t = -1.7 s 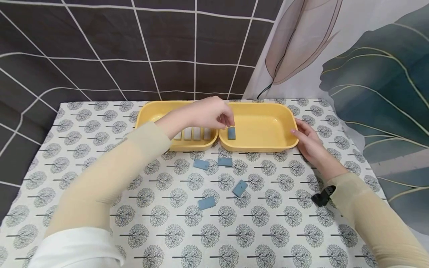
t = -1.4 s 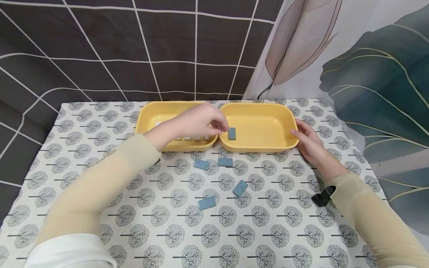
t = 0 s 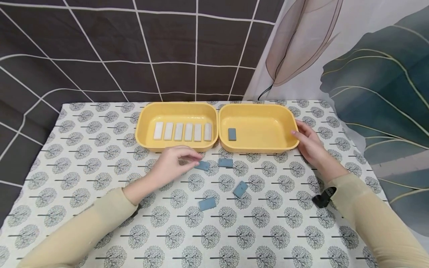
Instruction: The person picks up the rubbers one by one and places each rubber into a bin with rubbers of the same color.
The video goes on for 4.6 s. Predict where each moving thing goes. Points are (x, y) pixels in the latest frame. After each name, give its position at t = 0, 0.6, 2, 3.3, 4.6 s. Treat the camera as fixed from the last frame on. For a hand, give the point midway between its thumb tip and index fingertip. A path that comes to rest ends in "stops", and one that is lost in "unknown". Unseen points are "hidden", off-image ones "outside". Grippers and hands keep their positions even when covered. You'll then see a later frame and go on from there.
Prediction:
blue rectangular rubber: (202, 165) (202, 165) (202, 165) (206, 166) (218, 169)
left hand: (203, 161) (205, 166) (204, 166) (206, 166) (222, 163)

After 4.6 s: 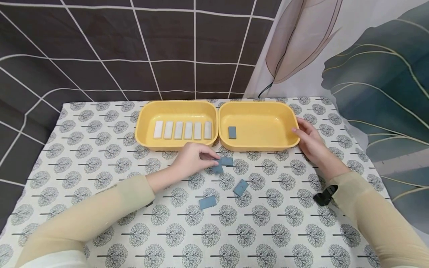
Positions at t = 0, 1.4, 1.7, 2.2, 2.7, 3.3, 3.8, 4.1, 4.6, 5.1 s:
blue rectangular rubber: (217, 167) (240, 133) stops
left hand: (222, 162) (246, 126) (248, 126) (249, 126) (249, 126) stops

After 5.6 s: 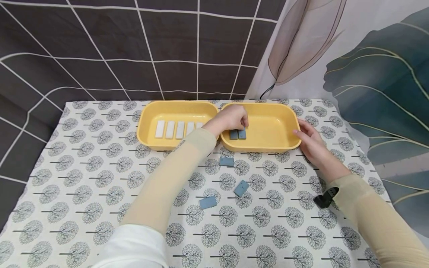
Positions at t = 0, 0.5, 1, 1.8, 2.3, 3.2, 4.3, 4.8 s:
left hand: (248, 127) (251, 122) (253, 120) (232, 144) (221, 170) (215, 190) (215, 203) (212, 203)

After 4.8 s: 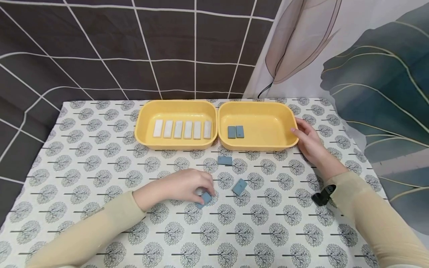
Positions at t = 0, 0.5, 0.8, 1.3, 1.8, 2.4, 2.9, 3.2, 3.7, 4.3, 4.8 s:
blue rectangular rubber: (204, 199) (200, 200) (201, 197) (212, 178) (225, 161) (240, 143) (248, 130) (251, 127) (253, 128) (252, 130) (251, 131)
left hand: (211, 201) (206, 199) (206, 196) (218, 176) (228, 157) (243, 137) (251, 124) (256, 121) (258, 123) (257, 124) (256, 126)

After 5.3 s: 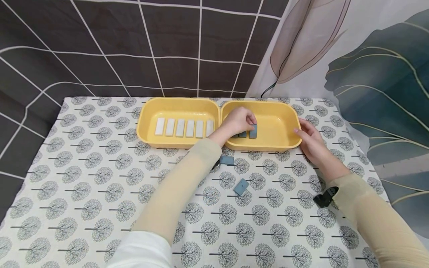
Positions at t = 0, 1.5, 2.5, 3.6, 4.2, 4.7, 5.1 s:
left hand: (258, 126) (255, 126) (256, 127) (261, 120) (254, 128) (246, 137) (239, 146)

